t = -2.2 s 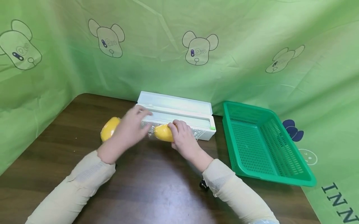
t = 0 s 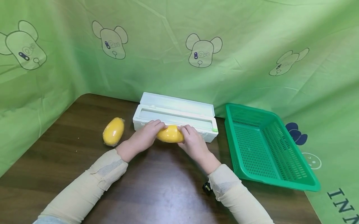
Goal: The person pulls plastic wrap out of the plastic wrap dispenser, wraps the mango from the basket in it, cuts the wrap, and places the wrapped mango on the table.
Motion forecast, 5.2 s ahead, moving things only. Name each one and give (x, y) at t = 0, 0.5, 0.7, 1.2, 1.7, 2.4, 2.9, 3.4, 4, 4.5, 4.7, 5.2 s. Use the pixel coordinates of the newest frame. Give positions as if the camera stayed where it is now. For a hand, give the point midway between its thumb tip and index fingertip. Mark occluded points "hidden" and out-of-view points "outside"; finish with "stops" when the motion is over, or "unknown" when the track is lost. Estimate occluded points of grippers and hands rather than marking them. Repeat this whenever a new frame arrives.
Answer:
yellow mango: (171, 134) (170, 135) (170, 136) (171, 138) (171, 138) (171, 138) (170, 139) (170, 141) stops
clear plastic wrap sheet: (172, 131) (171, 133) (171, 133) (172, 135) (172, 135) (172, 136) (172, 137) stops
left hand: (165, 131) (165, 131) (165, 132) (167, 140) (167, 139) (168, 140) (168, 141) stops
right hand: (182, 136) (181, 138) (181, 138) (181, 139) (181, 140) (181, 140) (180, 141) (179, 143) stops

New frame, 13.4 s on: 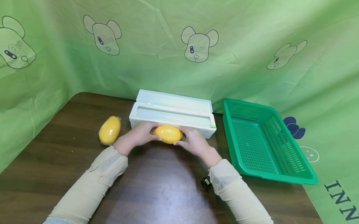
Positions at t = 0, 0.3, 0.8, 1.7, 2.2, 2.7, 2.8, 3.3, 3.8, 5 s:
right hand: (178, 136) (178, 137) (178, 138) (179, 140) (185, 144) (181, 143) stops

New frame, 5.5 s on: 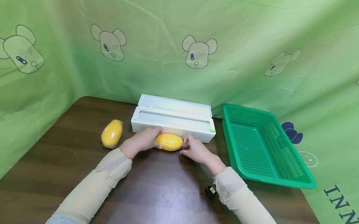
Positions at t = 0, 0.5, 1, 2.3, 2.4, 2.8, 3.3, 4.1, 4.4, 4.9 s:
clear plastic wrap sheet: (170, 139) (171, 140) (177, 142) (170, 142) stops
green sliding cutter tab: (212, 130) (212, 130) hidden (213, 130) (213, 130) (212, 130) (211, 130) (181, 125) (177, 124) (156, 122)
left hand: (165, 143) (164, 143) (164, 143) (215, 131) (215, 131) (212, 131) (209, 131) (181, 125) (176, 125) (154, 122)
right hand: (186, 149) (187, 151) (211, 128) (213, 130) (212, 130) (210, 133) (212, 131) (215, 129) stops

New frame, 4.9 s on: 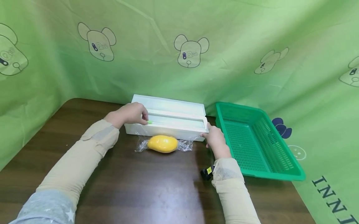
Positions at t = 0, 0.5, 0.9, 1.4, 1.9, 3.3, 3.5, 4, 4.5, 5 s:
clear plastic wrap sheet: (164, 142) (164, 142) (164, 142) (164, 142) (164, 142) (174, 143) (174, 143) (173, 143) (168, 139) (168, 139)
green sliding cutter tab: (149, 123) (143, 121) (135, 121) (135, 120) (133, 120) (128, 120) stops
left hand: (148, 123) (141, 123) (134, 123) (134, 123) (133, 122) (164, 141) (165, 141) (165, 143) (166, 142) (168, 138)
right hand: (209, 128) (209, 128) (210, 128) (209, 128) (209, 128) (208, 133) (209, 135) (186, 138) (171, 139) (177, 134)

